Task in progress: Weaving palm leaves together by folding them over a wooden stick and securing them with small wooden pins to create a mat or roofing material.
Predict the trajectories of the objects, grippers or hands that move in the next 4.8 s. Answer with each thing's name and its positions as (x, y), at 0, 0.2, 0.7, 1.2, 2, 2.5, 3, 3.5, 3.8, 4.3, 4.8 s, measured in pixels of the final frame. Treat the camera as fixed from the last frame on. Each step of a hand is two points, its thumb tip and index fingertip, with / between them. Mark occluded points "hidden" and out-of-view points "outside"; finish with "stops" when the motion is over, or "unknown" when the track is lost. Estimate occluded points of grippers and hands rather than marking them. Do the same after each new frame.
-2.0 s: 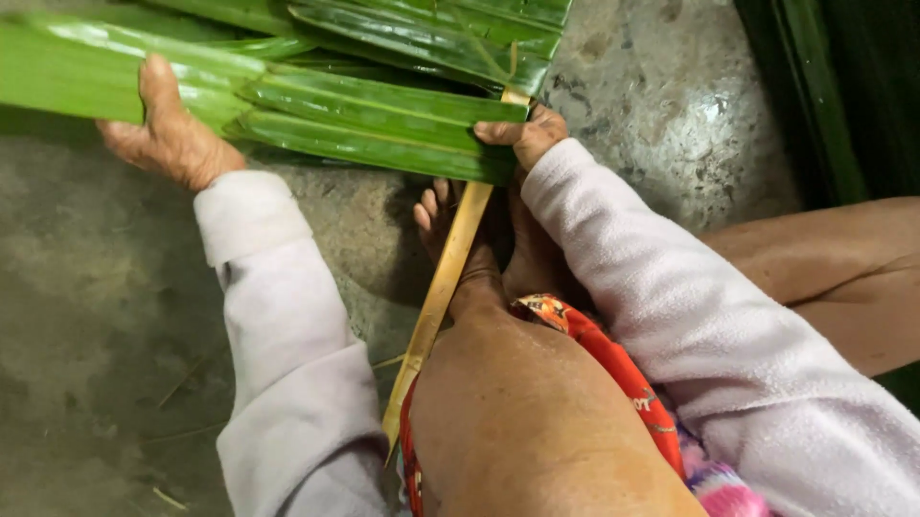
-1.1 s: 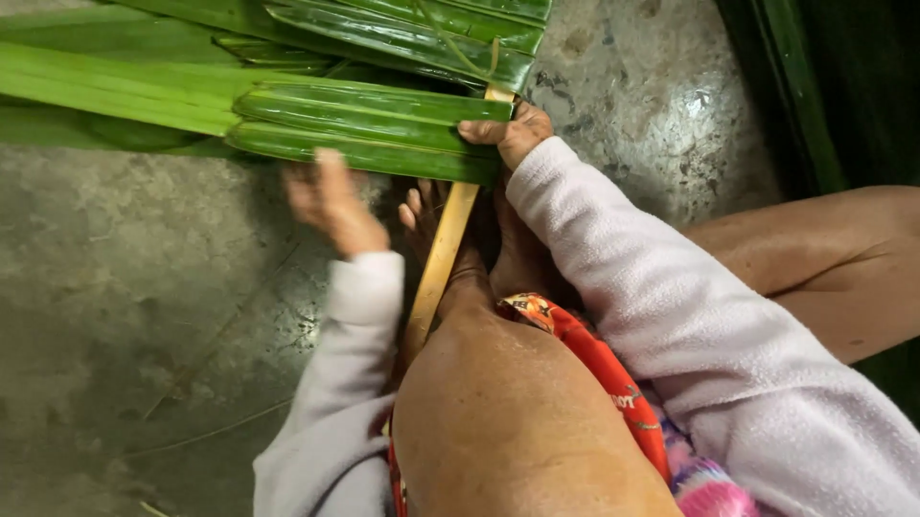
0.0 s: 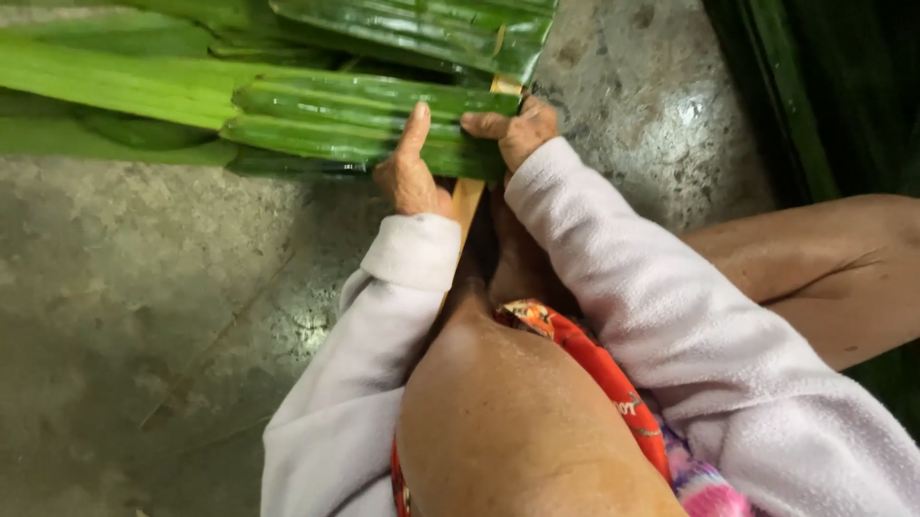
folded green palm leaf: (287, 106) (295, 105) (292, 110) (287, 99) (283, 96) (295, 52) (295, 86) (299, 86) (294, 89) (280, 76) (292, 93)
woven palm leaf panel: (424, 29) (424, 29) (424, 29) (424, 29) (425, 27) (449, 17) outside outside outside outside (394, 8)
flat wooden stick: (466, 208) (466, 208) (465, 199) (459, 187) (467, 164) (468, 148) (468, 158) (469, 158) (463, 157) (456, 152) (473, 161)
left hand: (418, 113)/(419, 111) (407, 106)/(407, 104) (402, 111)/(403, 111) (393, 99)/(399, 103) (404, 78)/(418, 87) (404, 50)/(394, 92) (406, 72)/(406, 79) (402, 75)/(402, 80) (393, 76)/(391, 97) (385, 63)/(390, 71) (393, 86)/(404, 108)
right hand: (471, 125)/(482, 108) (471, 124)/(487, 107) (520, 97)/(553, 52) (483, 190)/(532, 58) (504, 150)/(500, 25) (499, 133)/(500, 16) (535, 74)/(520, 70) (568, 58)/(479, 67) (611, 82)/(500, 57) (508, 93)/(519, 64) (519, 24)/(514, 10)

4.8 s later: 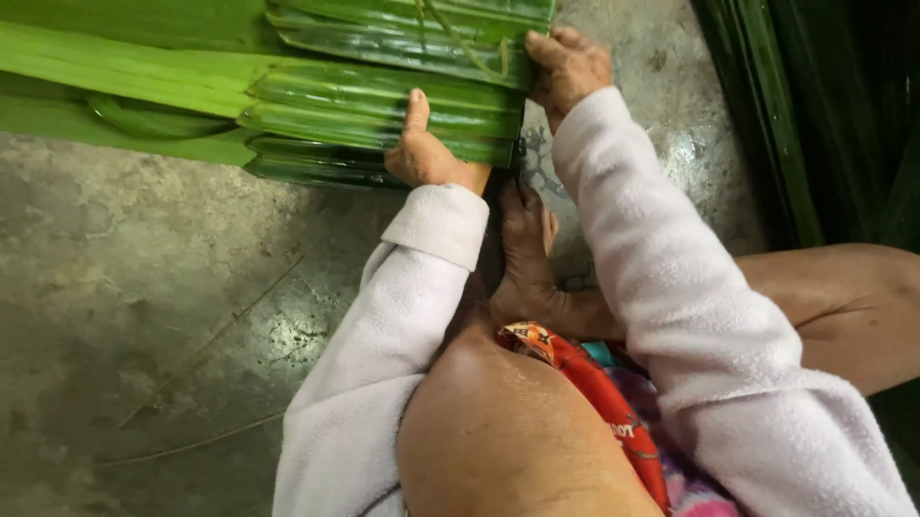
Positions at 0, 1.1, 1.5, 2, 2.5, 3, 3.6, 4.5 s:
woven palm leaf panel: (417, 32) (384, 63) (370, 68) (390, 67) (388, 71) (387, 69) (406, 60) (397, 48)
flat wooden stick: (480, 175) (478, 186) (474, 188) (468, 192) (460, 193) (457, 190) (465, 179) (475, 182)
left hand: (404, 98)/(413, 120) (418, 108)/(339, 131) (413, 115)/(329, 145) (409, 117)/(394, 119) (400, 113)/(397, 132) (395, 111)/(394, 127) (410, 97)/(403, 118) (416, 103)/(409, 126)
right hand: (533, 42)/(528, 28) (537, 51)/(544, 40) (522, 56)/(521, 48) (528, 60)/(530, 49) (511, 82)/(508, 56) (491, 192)/(498, 102) (504, 174)/(506, 96) (499, 95)/(498, 88)

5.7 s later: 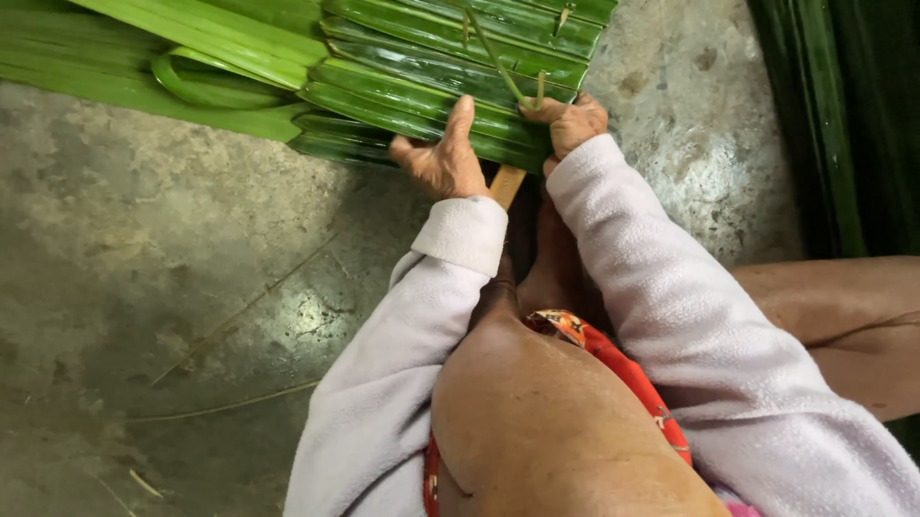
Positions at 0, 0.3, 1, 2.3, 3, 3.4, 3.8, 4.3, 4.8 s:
folded green palm leaf: (359, 90) (357, 87) (345, 81) (349, 89) (346, 87) (344, 84) (343, 85) (341, 88) (336, 91)
woven palm leaf panel: (460, 43) (462, 40) (464, 34) (436, 33) (447, 52) (444, 53) (442, 57) (442, 60) (447, 52)
flat wooden stick: (505, 187) (506, 189) (505, 187) (507, 189) (497, 187) (494, 188) (493, 189) (493, 191) (488, 197)
thin green stitching strip: (497, 63) (497, 63) (497, 63) (487, 83) (620, 76) (553, 160) (523, 180) (482, 149) (487, 148)
left hand: (436, 123)/(424, 117) (454, 103)/(452, 124) (488, 103)/(486, 104) (483, 116)/(483, 116) (476, 105)/(468, 102) (476, 107)/(471, 104) (477, 107)/(473, 104) (473, 109)/(469, 109) (469, 117)/(463, 117)
right hand: (529, 109)/(547, 93) (531, 106)/(548, 95) (530, 110)/(544, 93) (471, 38)/(467, 40) (569, 95)/(575, 91) (544, 101)/(549, 91) (535, 109)/(526, 102) (521, 100)/(513, 111) (526, 112)/(518, 102)

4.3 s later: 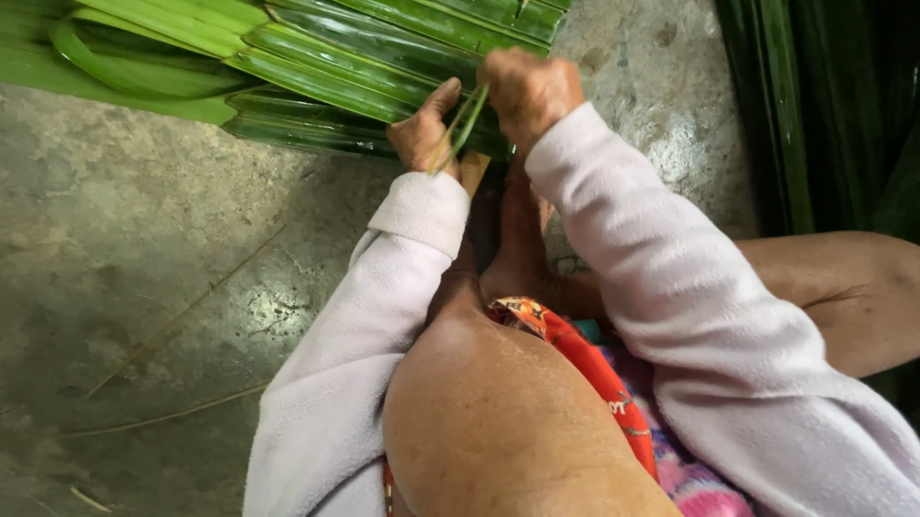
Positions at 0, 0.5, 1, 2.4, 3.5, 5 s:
folded green palm leaf: (305, 63) (300, 67) (292, 45) (305, 26) (306, 29) (308, 34)
woven palm leaf panel: (414, 32) (420, 23) outside outside outside outside
thin green stitching strip: (460, 129) (464, 129) (452, 106) (493, 54) (485, 58) (485, 65)
left hand: (450, 86)/(446, 86) (446, 95)/(439, 95) (436, 72)/(439, 69) (454, 39)/(453, 43) (456, 43)/(458, 45) (450, 49)/(453, 55)
right hand: (499, 76)/(491, 88) (504, 89)/(495, 78) (566, 73)/(581, 32) (520, 92)/(532, 75) (500, 102)/(501, 91) (495, 110)/(492, 103)

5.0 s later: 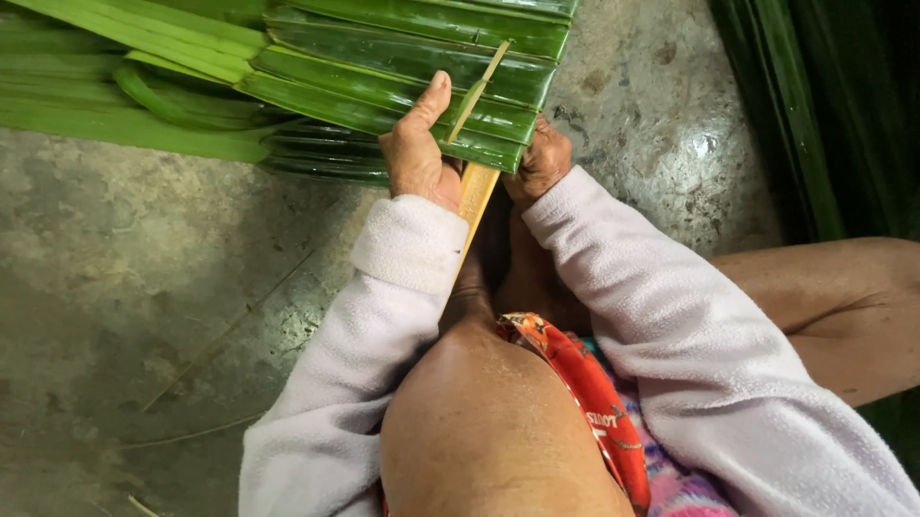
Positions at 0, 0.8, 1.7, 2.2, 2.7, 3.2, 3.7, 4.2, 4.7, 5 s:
flat wooden stick: (474, 201) (472, 206) (471, 210) (471, 214) (466, 216) (468, 214) (465, 218) (467, 220) (468, 208) (472, 196)
thin green stitching strip: (476, 93) (480, 96) (476, 98) (478, 98) (474, 100) (479, 99) (483, 100) (486, 105) stops
left hand: (437, 83)/(444, 87) (440, 89)/(442, 95) (436, 89)/(442, 95) (443, 88)/(450, 94) (431, 93)/(439, 95) (437, 91)/(439, 94) (467, 119)/(456, 115) (479, 128)/(462, 120) (459, 125)/(456, 121) (460, 120)/(456, 118)
right hand: (491, 133)/(486, 127) (491, 143)/(487, 134) (498, 141)/(488, 135) (502, 127)/(501, 127) (491, 143)/(484, 142) (486, 142)/(482, 135) (484, 148)/(482, 140) (487, 146)/(489, 142) (533, 135)/(529, 92) (497, 138)/(528, 106)

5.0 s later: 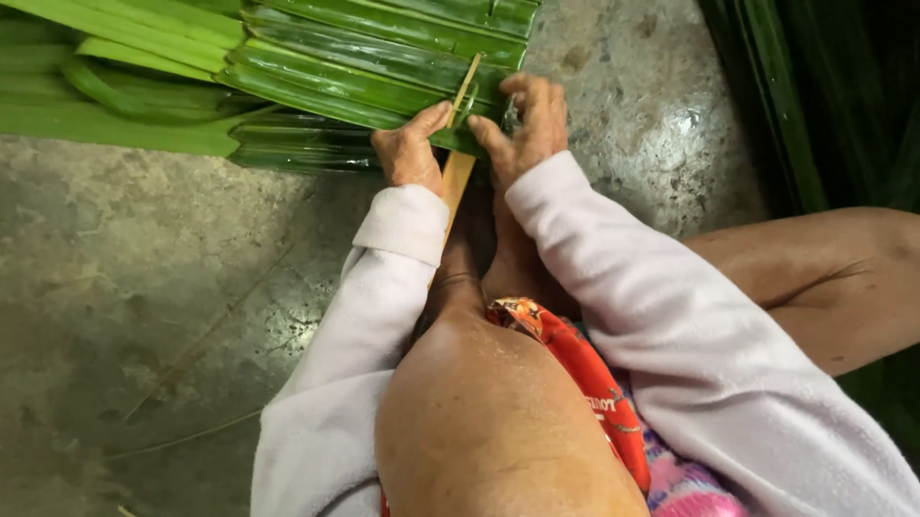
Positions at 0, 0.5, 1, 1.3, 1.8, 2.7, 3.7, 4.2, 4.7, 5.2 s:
folded green palm leaf: (287, 75) (282, 79) (287, 81) (289, 79) (298, 91) (292, 94) (291, 90) (291, 89) (298, 87) (297, 104)
thin green stitching strip: (466, 95) (463, 100) (468, 109) (462, 138) (462, 116) (455, 118) (404, 200) (403, 200) (484, 98) (464, 137)
left hand: (439, 107)/(435, 106) (436, 109)/(436, 104) (452, 113)/(433, 106) (451, 113)/(426, 101) (432, 100)/(412, 99) (427, 103)/(422, 117) (415, 95)/(406, 101) (418, 95)/(419, 105) (424, 100)/(429, 113) (422, 118)/(410, 132)
right hand: (478, 124)/(507, 90) (474, 125)/(482, 91) (465, 122)/(466, 123) (459, 179)/(465, 187) (458, 140)/(459, 137) (431, 158)/(441, 178) (404, 223)/(440, 264) (499, 161)/(508, 166) (495, 59)/(456, 66) (456, 124)/(430, 98)

